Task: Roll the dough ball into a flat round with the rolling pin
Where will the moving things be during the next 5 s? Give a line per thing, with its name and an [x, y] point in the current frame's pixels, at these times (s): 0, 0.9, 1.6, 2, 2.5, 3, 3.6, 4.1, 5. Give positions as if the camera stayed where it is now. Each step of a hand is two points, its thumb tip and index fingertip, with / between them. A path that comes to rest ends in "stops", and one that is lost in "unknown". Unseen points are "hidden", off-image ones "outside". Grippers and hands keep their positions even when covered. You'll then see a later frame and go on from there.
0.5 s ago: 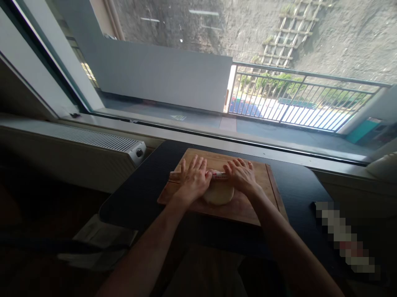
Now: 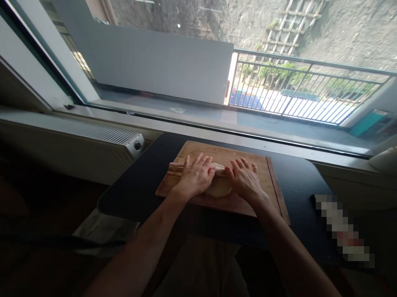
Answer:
wooden rolling pin: [212, 171] [210, 171] [210, 170] [210, 164] [207, 165] [206, 169] [213, 163] [218, 164] [215, 171]
left hand: [212, 168]/[210, 158] [210, 167]/[207, 159] [206, 174]/[203, 160] [210, 162]/[205, 154] [204, 163]/[202, 156] [207, 172]/[204, 160] [213, 155]/[210, 159] [217, 156]/[215, 157] [212, 163]/[210, 155]
right hand: [226, 168]/[228, 162] [225, 170]/[226, 167] [225, 166]/[225, 164] [224, 160]/[224, 158] [218, 152]/[217, 153] [220, 161]/[220, 157] [226, 166]/[229, 160] [235, 176]/[238, 165] [227, 188]/[231, 172]

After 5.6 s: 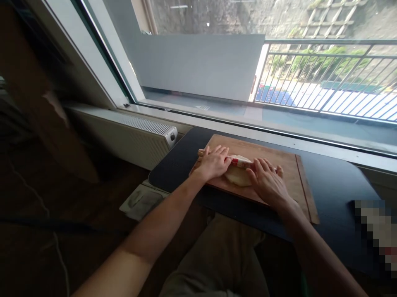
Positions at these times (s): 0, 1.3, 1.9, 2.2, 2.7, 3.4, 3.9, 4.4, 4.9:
wooden rolling pin: [237, 163] [225, 165] [224, 168] [227, 170] [231, 176] [235, 177] [232, 175] [228, 173] [228, 164]
left hand: [232, 158]/[230, 152] [218, 176]/[220, 162] [211, 188]/[216, 171] [210, 193]/[214, 175] [214, 199]/[218, 180] [217, 201]/[221, 181] [213, 198]/[215, 179] [210, 193]/[211, 181] [208, 166]/[209, 165]
right hand: [250, 172]/[253, 162] [240, 153]/[242, 149] [228, 149]/[229, 145] [232, 153]/[234, 149] [240, 160]/[242, 152] [247, 167]/[249, 157] [242, 165]/[241, 158] [238, 155]/[236, 155] [243, 150]/[240, 157]

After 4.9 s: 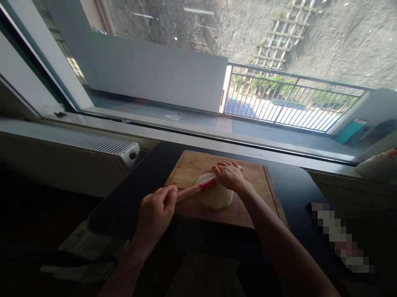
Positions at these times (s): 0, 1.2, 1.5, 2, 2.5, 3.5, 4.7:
wooden rolling pin: [201, 186] [209, 187] [216, 186] [222, 189] [225, 195] [224, 199] [225, 199]
left hand: [177, 194]/[179, 191] [188, 178]/[187, 180] [195, 168]/[194, 172] [204, 166]/[203, 161] [221, 171]/[219, 164] [231, 180]/[231, 167] [240, 194]/[237, 177]
right hand: [217, 168]/[214, 174] [234, 187]/[233, 178] [239, 206]/[241, 189] [240, 222]/[241, 200] [237, 229]/[233, 207] [224, 253]/[215, 230] [294, 221]/[289, 206]

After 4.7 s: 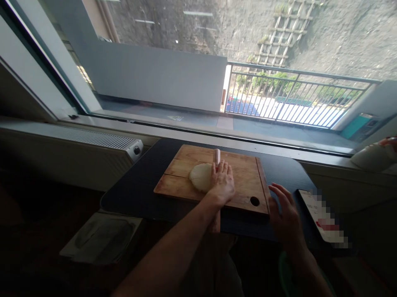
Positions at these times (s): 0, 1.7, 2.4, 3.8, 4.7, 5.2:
wooden rolling pin: [216, 185] [200, 180] [198, 182] [192, 178] [194, 174] [195, 169]
left hand: [229, 180]/[228, 166] [192, 216]/[204, 201] [184, 211]/[191, 192] [180, 190]/[183, 179] [185, 185]/[186, 175] [190, 176]/[190, 168]

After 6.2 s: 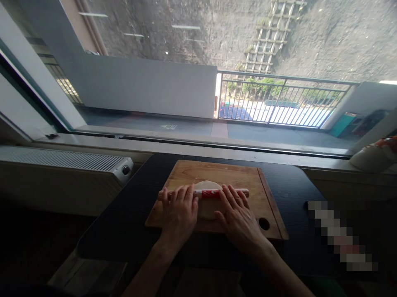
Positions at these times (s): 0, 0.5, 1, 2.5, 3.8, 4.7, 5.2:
wooden rolling pin: [204, 194] [204, 189] [205, 181] [214, 189] [213, 187] [215, 191] [219, 190]
left hand: [196, 198]/[196, 185] [196, 189]/[199, 183] [202, 174]/[203, 175] [212, 189]/[214, 179] [225, 188]/[224, 188] [226, 196]/[225, 183] [233, 204]/[233, 190]
right hand: [217, 208]/[218, 188] [215, 198]/[215, 183] [219, 183]/[221, 174] [233, 222]/[227, 202] [254, 234]/[248, 212] [286, 227]/[285, 206] [290, 219]/[289, 201]

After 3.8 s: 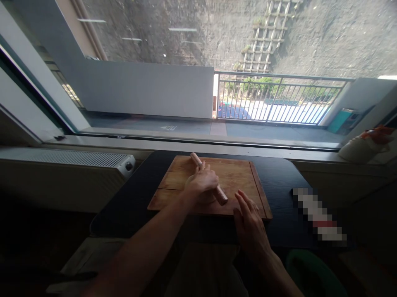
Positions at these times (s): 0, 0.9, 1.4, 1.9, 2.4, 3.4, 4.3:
wooden rolling pin: [207, 177] [208, 180] [211, 179] [203, 181] [196, 186] [188, 190] [195, 183]
left hand: [217, 177]/[217, 178] [217, 183]/[217, 173] [223, 189]/[224, 179] [205, 202]/[210, 185] [190, 216]/[195, 195] [181, 216]/[185, 199] [179, 195]/[183, 184]
right hand: [239, 211]/[235, 194] [265, 203]/[265, 187] [268, 197]/[269, 183] [208, 157]/[202, 157] [192, 165]/[191, 166] [187, 170]/[190, 168] [201, 184]/[207, 170]

